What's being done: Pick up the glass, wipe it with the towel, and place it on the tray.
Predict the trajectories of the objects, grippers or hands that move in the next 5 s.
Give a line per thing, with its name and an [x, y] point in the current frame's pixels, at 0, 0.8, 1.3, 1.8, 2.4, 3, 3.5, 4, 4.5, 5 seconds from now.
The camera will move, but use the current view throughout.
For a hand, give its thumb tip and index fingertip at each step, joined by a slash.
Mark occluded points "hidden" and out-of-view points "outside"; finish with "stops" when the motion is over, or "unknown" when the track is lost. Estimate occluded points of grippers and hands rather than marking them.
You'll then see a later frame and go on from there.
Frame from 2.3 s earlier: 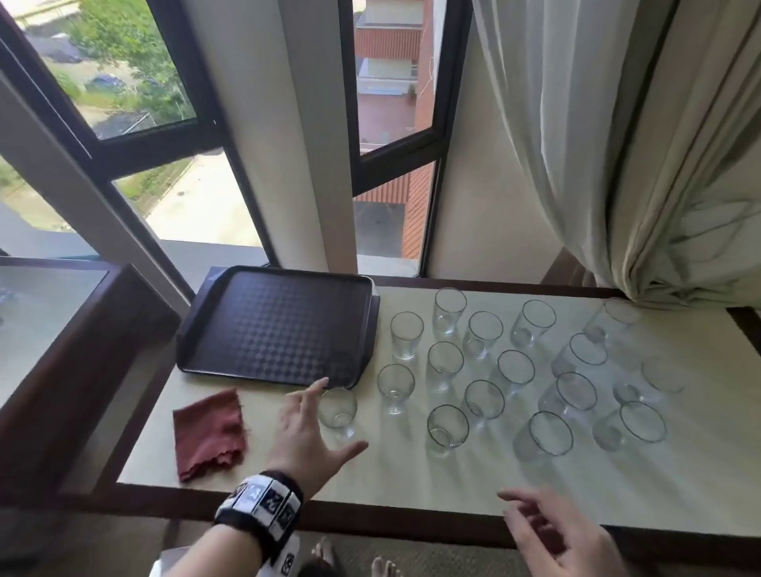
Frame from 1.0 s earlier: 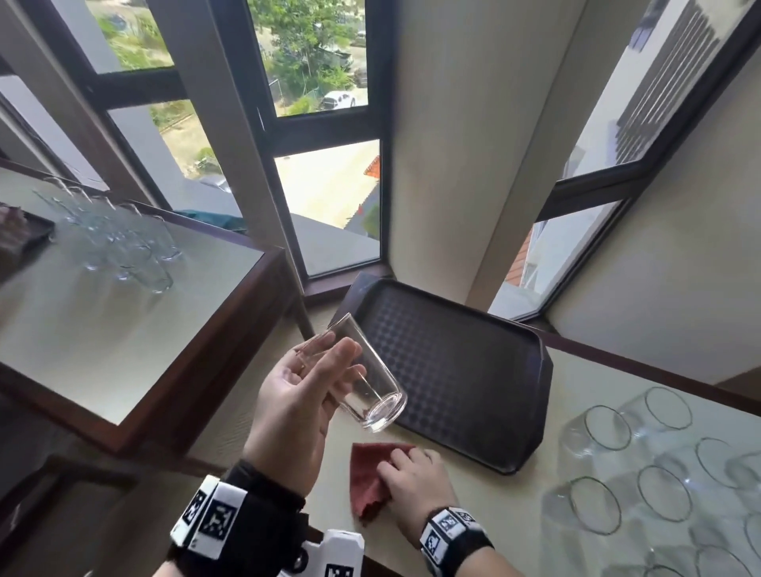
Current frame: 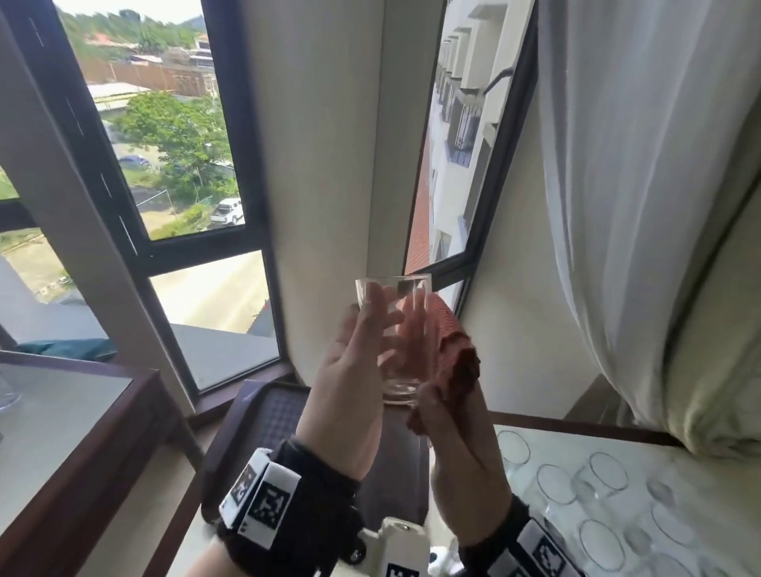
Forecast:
clear drinking glass: [396, 339] [444, 317] [470, 331] [481, 335] [450, 291] [451, 280] [494, 330] [502, 320] [494, 314] [484, 305]
red towel: [447, 355] [505, 308] [548, 295] [561, 295] [526, 304] [510, 332] [574, 289] [586, 290] [579, 302] [558, 326]
left hand: [379, 293]/[412, 305] [450, 284]/[470, 286] [491, 263]/[490, 282] [484, 286]/[499, 309] [456, 286]/[486, 301] [481, 276]/[503, 291] [517, 295]/[506, 303] [509, 289]/[497, 284] [480, 264]/[484, 271] [548, 285]/[464, 279]
right hand: [416, 388]/[419, 336] [480, 351]/[506, 269] [520, 338]/[513, 278] [538, 321]/[530, 259] [493, 349]/[508, 269] [504, 372]/[513, 290] [536, 313]/[534, 243] [531, 329]/[523, 284] [528, 341]/[527, 289] [527, 360]/[494, 306]

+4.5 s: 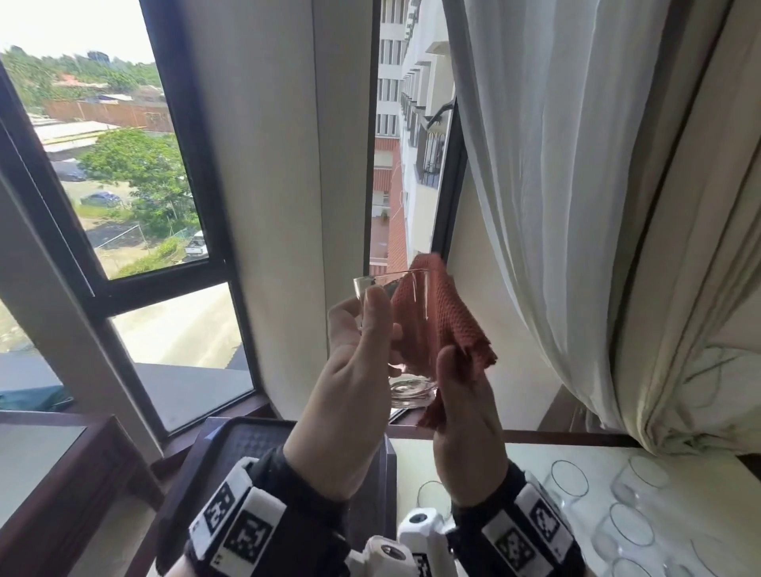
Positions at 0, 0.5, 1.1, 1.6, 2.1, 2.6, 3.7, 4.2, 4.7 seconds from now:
clear drinking glass: [398, 339] [392, 332] [399, 324] [382, 314] [358, 302] [372, 316] [364, 299] [382, 325] [392, 331]
red towel: [442, 327] [435, 349] [439, 364] [420, 384] [403, 396] [397, 376] [407, 402] [423, 366] [425, 347]
left hand: [374, 295]/[395, 298] [434, 310]/[382, 307] [388, 292]/[397, 296] [360, 279]/[380, 284] [377, 269]/[363, 283] [364, 287]/[392, 295] [371, 257]/[362, 273] [375, 280]/[403, 287] [377, 276]/[404, 290]
right hand: [423, 364]/[423, 315] [420, 382]/[405, 331] [413, 369]/[433, 313] [402, 384]/[416, 322] [377, 409]/[386, 337] [382, 377]/[382, 312] [389, 407]/[373, 348] [396, 373]/[396, 295] [414, 363]/[417, 290]

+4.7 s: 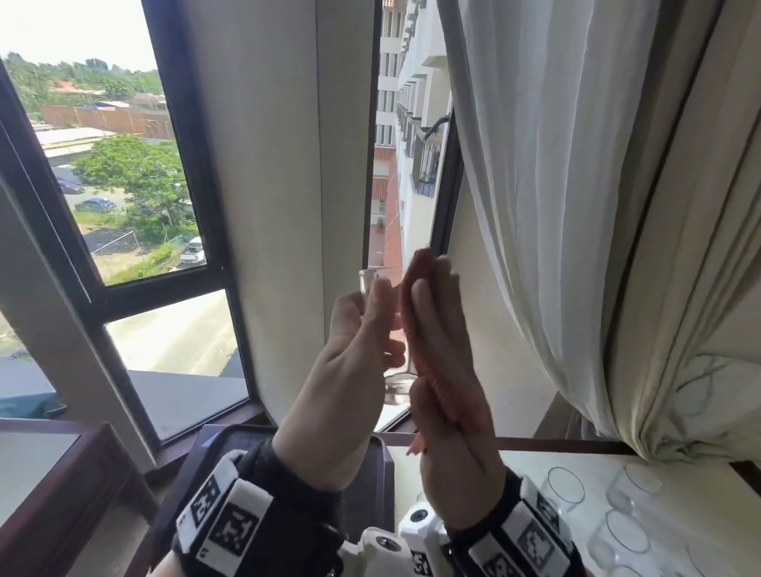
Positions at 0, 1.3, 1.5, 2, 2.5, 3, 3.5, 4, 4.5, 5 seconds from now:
clear drinking glass: [395, 335] [392, 332] [415, 352] [409, 345] [403, 333] [394, 318] [382, 312] [362, 289] [384, 312] [384, 316]
red towel: [428, 351] [427, 385] [464, 333] [453, 348] [446, 368] [438, 368] [424, 380] [419, 386] [429, 345] [423, 329]
left hand: [381, 282]/[406, 297] [366, 280]/[402, 300] [398, 303]/[412, 312] [389, 301]/[407, 315] [446, 304]/[394, 305] [365, 270]/[395, 275] [355, 257]/[383, 266] [384, 242]/[383, 288] [366, 262]/[405, 282] [359, 281]/[388, 293]
right hand: [418, 367]/[420, 296] [407, 392]/[405, 335] [424, 363]/[392, 361] [461, 408]/[399, 377] [369, 492]/[377, 446] [433, 387]/[443, 337] [392, 410]/[357, 404] [384, 429]/[364, 386] [364, 452]/[363, 399] [381, 387]/[357, 342]

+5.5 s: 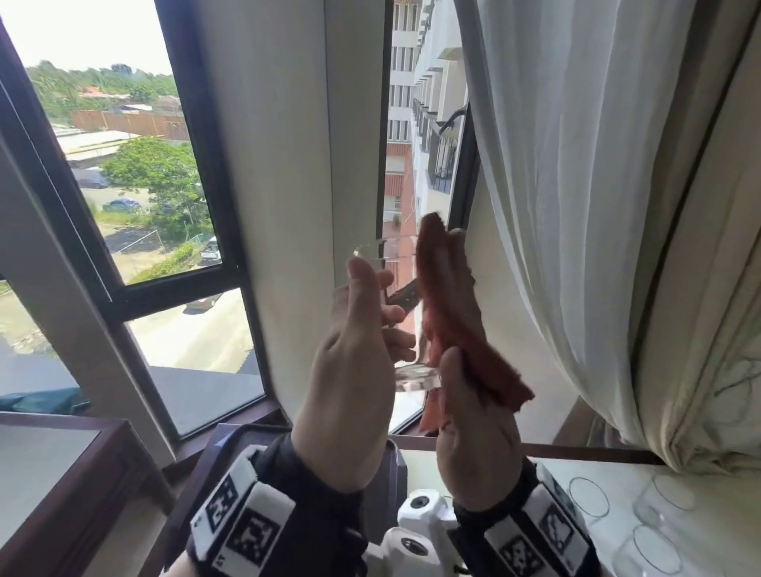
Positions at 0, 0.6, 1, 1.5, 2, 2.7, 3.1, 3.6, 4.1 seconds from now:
clear drinking glass: [398, 314] [415, 329] [404, 334] [386, 314] [374, 295] [405, 328] [439, 336] [444, 374] [409, 370]
red towel: [458, 321] [484, 297] [460, 334] [446, 333] [410, 397] [492, 339] [503, 342] [517, 346] [465, 335]
left hand: [358, 260]/[416, 277] [406, 289]/[433, 293] [375, 292]/[406, 293] [355, 260]/[391, 274] [424, 285]/[395, 251] [419, 388]/[394, 304] [442, 407]/[402, 307] [458, 432]/[414, 335] [428, 425]/[388, 332]
right hand: [415, 366]/[390, 346] [450, 331]/[441, 299] [438, 378]/[455, 322] [433, 369]/[455, 308] [418, 385]/[394, 355] [483, 327]/[471, 265] unknown

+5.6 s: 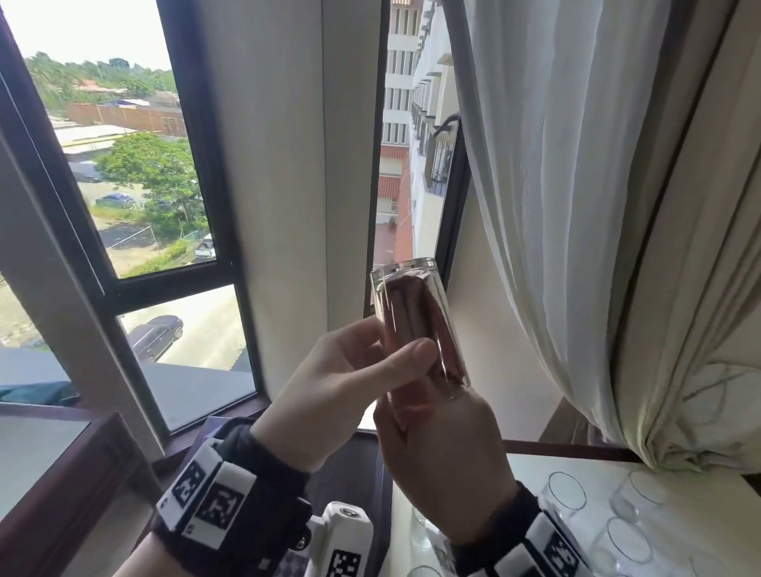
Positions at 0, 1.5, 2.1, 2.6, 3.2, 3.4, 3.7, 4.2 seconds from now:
clear drinking glass: [419, 333] [403, 331] [412, 336] [403, 321] [388, 324] [392, 332] [394, 320] [403, 325]
red towel: [422, 345] [415, 363] [423, 353] [415, 341] [402, 340] [398, 354] [405, 343] [412, 345]
left hand: [422, 351]/[429, 356] [406, 339]/[430, 348] [431, 322]/[428, 345] [413, 299]/[412, 330] [393, 303]/[398, 330] [396, 325]/[398, 338] [385, 309]/[400, 308] [420, 327]/[418, 336]
right hand: [383, 396]/[371, 359] [445, 338]/[378, 339] [381, 401]/[382, 338] [396, 398]/[372, 360] [399, 399]/[359, 339] [362, 417]/[373, 419] [419, 340]/[377, 323] [370, 393]/[370, 335]

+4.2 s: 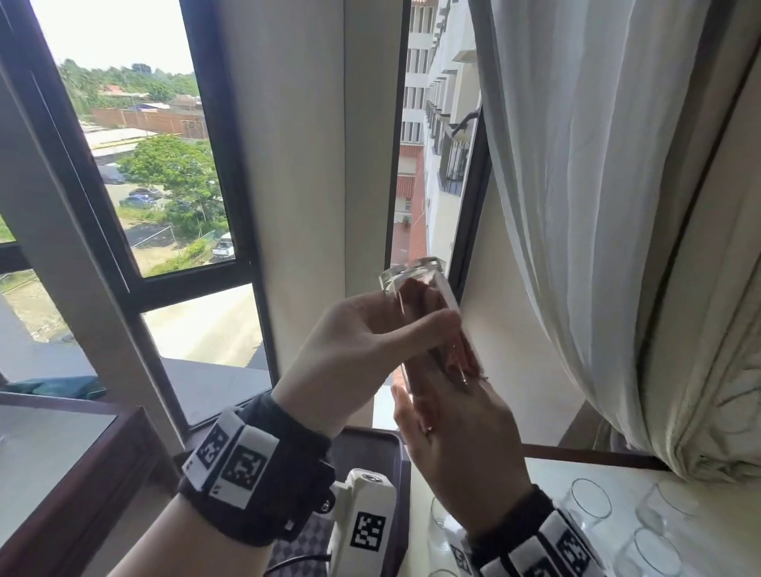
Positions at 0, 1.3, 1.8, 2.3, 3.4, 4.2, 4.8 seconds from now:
clear drinking glass: [432, 327] [389, 351] [361, 338] [276, 335] [242, 425] [255, 418] [273, 430]
red towel: [438, 347] [409, 367] [398, 359] [397, 395] [389, 512] [484, 545] [531, 559]
left hand: [450, 330]/[446, 338] [401, 340]/[413, 340] [397, 328]/[400, 340] [301, 334]/[307, 314] [264, 439]/[245, 420] [273, 426]/[236, 411] outside/[450, 555]
right hand: [395, 395]/[395, 337] [355, 443]/[352, 390] [356, 407]/[352, 370] [366, 409]/[368, 388] [389, 522]/[370, 496] [482, 537]/[476, 518] [532, 545]/[527, 535]

